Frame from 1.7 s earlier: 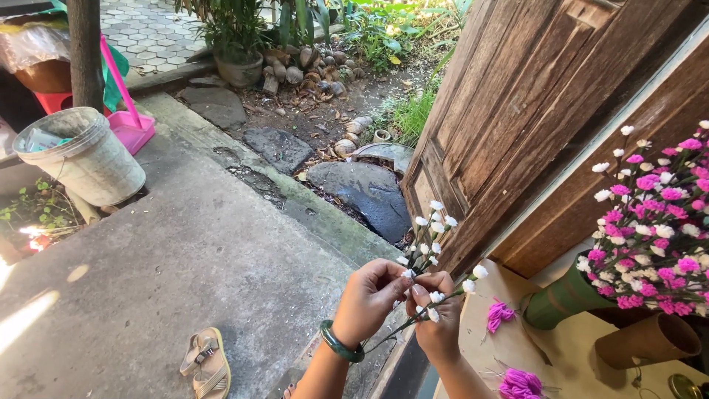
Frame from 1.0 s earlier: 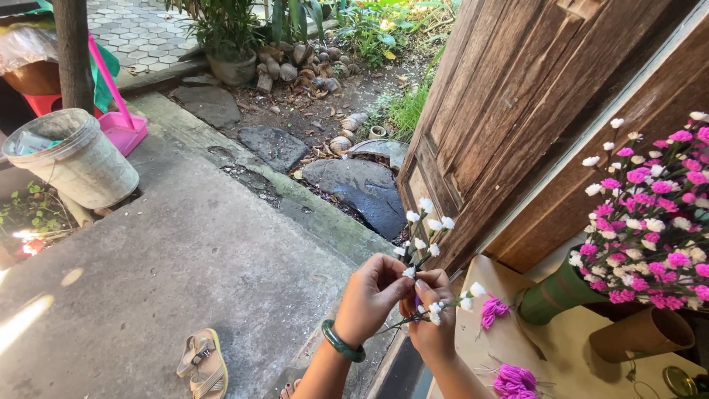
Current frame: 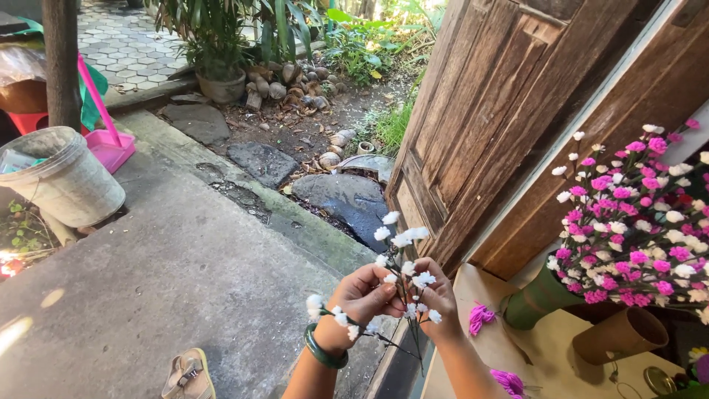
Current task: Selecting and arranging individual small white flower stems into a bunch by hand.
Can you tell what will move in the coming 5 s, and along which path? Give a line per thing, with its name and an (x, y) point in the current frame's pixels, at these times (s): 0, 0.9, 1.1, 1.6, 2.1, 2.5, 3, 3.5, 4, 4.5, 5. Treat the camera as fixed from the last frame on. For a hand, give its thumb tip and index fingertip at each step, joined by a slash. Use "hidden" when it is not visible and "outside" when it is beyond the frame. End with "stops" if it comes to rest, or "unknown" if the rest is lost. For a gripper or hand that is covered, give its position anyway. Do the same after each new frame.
bunch of small white flower stems: (393, 286) (382, 288) (383, 290) (388, 290) (374, 278) (372, 277) (385, 270) (352, 275) (352, 275) (367, 281) (372, 284)
small purple-handled thread snips: hidden hidden hidden (403, 307) hidden hidden hidden (383, 307) (387, 303) hidden hidden
left hand: (393, 286)/(393, 287) (384, 281)/(380, 287) (383, 281)/(379, 287) (386, 281)/(389, 277) (373, 269)/(369, 244) (367, 266)/(357, 240) (344, 259)/(336, 251) (355, 293)/(373, 270) (359, 274)/(368, 275) (371, 278)/(362, 284) (375, 285)/(373, 289)
right hand: (417, 288)/(414, 275) (395, 291)/(397, 283) (394, 293)/(397, 287) (409, 282)/(395, 271) (386, 306)/(376, 310) (382, 307)/(378, 318) (387, 289)/(391, 295) (364, 305)/(364, 309) (371, 309)/(368, 298) (388, 295)/(390, 287) (386, 294)/(386, 287)

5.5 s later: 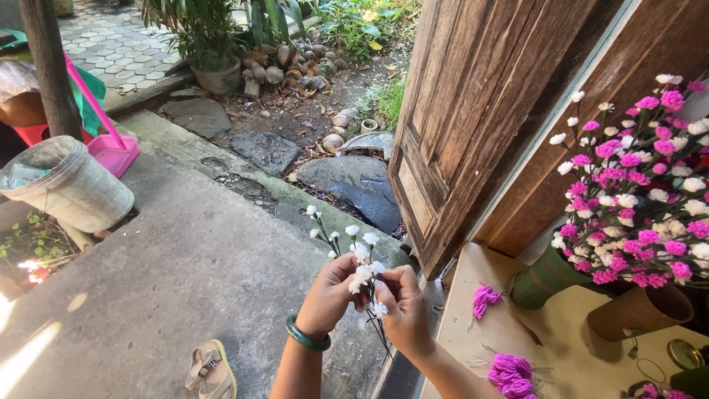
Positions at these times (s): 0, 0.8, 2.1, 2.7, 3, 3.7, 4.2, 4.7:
bunch of small white flower stems: (362, 277) (332, 277) (359, 258) (364, 251) (365, 251) (367, 251) (361, 256) (364, 257)
small purple-handled thread snips: hidden (368, 298) (385, 271) (390, 269) (390, 269) (391, 270) (400, 263) (386, 275)
left hand: (370, 271)/(370, 278) (338, 263)/(339, 237) (371, 258)/(381, 255) (382, 265)/(385, 260) (382, 266)/(385, 260) (385, 267)/(387, 260) (373, 259)/(371, 265) (377, 263)/(379, 264)
right hand: (380, 286)/(381, 281) (356, 311)/(365, 312) (387, 282)/(388, 273) (392, 278)/(394, 268) (393, 278)/(395, 268) (394, 278)/(395, 273) (403, 274)/(403, 269) (389, 282)/(387, 275)

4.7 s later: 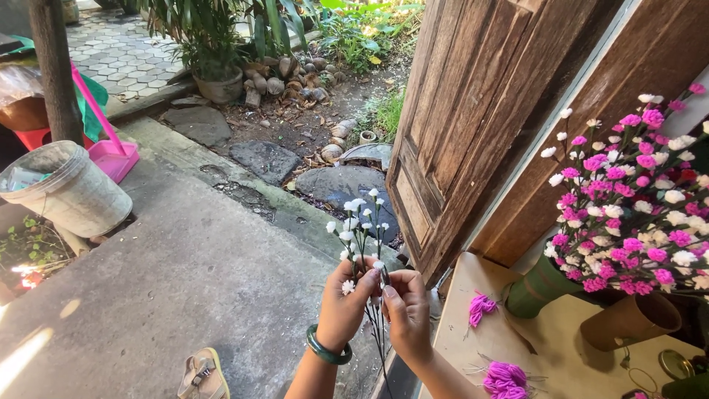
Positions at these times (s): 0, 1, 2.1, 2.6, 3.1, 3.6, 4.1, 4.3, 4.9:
left hand: (377, 270)/(379, 271) (383, 276)/(385, 275) (372, 276)/(364, 277) (372, 278)/(369, 277) (381, 284)/(380, 282) (383, 285)/(379, 283) (373, 270)/(372, 273) stops

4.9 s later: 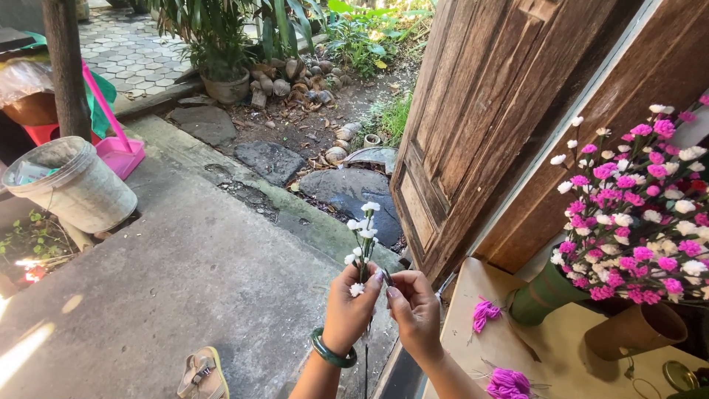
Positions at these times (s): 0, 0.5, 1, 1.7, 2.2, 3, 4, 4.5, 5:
bunch of small white flower stems: (363, 268) (366, 270) (372, 271) (378, 279) (380, 280) (370, 280) (352, 268) (357, 269) (357, 273)
small purple-handled thread snips: (389, 283) (390, 285) (406, 283) (416, 294) (413, 296) (415, 283) (385, 283) (380, 282) (395, 273)
left hand: (378, 276)/(379, 278) (382, 280)/(381, 284) (390, 287)/(388, 286) (392, 292)/(390, 296) (393, 295)/(388, 298) (386, 300)/(383, 296) (367, 272)/(368, 276) (373, 276)/(374, 279) (374, 277)/(373, 281)
right hand: (392, 290)/(389, 283) (394, 292)/(390, 287) (414, 289)/(408, 283) (406, 301)/(407, 298) (406, 302)/(406, 300) (416, 284)/(411, 290) (388, 295)/(389, 289) (384, 290)/(383, 287) (396, 284)/(395, 285)

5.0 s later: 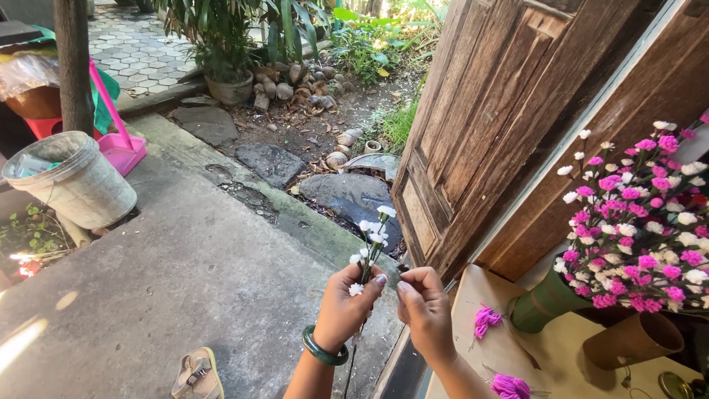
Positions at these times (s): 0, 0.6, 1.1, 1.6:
bunch of small white flower stems: (366, 274) (372, 275) (363, 271) (338, 264)
small purple-handled thread snips: (402, 276) (399, 288) (411, 284) (402, 329)
left hand: (382, 278)/(381, 282) (385, 286)/(387, 286) (381, 288)/(379, 255) (355, 275)/(356, 239)
right hand: (402, 287)/(402, 288) (398, 297)/(397, 293) (420, 283)/(433, 241) (373, 338)/(382, 326)

